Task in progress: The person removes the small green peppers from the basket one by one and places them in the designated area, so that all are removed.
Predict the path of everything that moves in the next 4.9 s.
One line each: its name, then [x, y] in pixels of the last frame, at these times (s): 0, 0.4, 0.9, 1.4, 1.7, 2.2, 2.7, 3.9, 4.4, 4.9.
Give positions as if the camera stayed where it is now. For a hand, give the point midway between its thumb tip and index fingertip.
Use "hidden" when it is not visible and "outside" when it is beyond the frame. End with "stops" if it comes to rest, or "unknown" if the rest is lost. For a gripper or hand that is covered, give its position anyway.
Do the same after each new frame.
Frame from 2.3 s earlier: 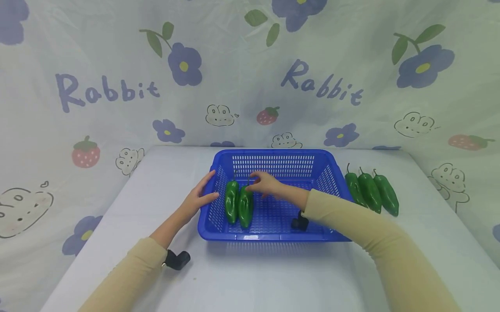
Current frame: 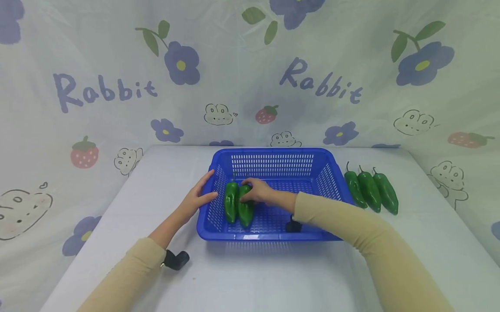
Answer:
green pepper: [246, 206] [250, 202] [256, 195] [269, 189] [276, 187] [287, 183] [304, 182] [360, 174] [376, 174] [387, 177]
right hand: [232, 194] [236, 190] [243, 182] [256, 174] [264, 171] [275, 167] [292, 164] [354, 152] [368, 153] [381, 155]

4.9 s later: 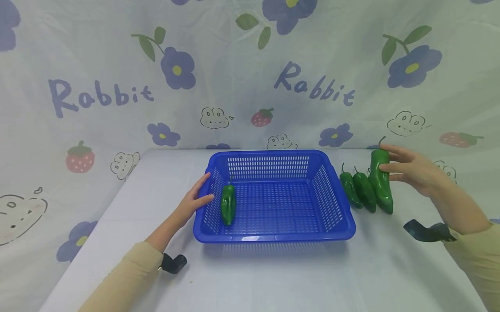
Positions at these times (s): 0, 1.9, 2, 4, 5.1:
green pepper: [380, 177] [397, 183] [396, 183] [391, 188] [391, 188]
right hand: [374, 155] [391, 167] [391, 167] [389, 169] [370, 141]

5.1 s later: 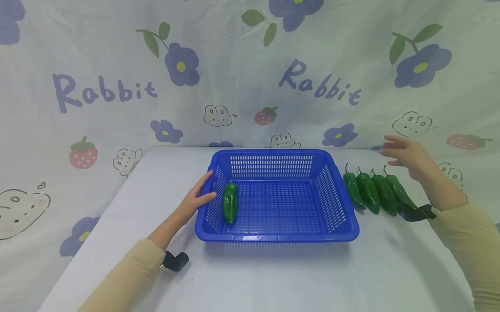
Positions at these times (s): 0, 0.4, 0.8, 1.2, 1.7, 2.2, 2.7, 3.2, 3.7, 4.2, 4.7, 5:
right hand: [376, 142] [364, 136] [350, 134] [336, 136] [315, 140] [289, 148] [265, 158] [249, 172] [236, 181] [227, 186] [220, 191] [218, 191]

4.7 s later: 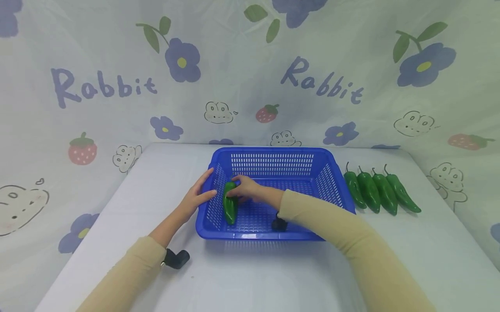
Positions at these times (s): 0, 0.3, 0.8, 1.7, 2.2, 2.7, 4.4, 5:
green pepper: [230, 203] [229, 204] [229, 203] [255, 192] [276, 185] [304, 181] [397, 174] [411, 175]
right hand: [220, 189] [218, 190] [217, 189] [244, 175] [267, 166] [295, 161] [393, 153] [409, 154]

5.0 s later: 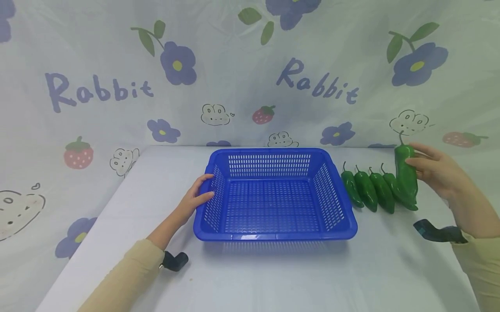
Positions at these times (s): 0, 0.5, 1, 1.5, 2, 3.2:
green pepper: [406, 174] [415, 174] [415, 178] [415, 182] [409, 185] [403, 187]

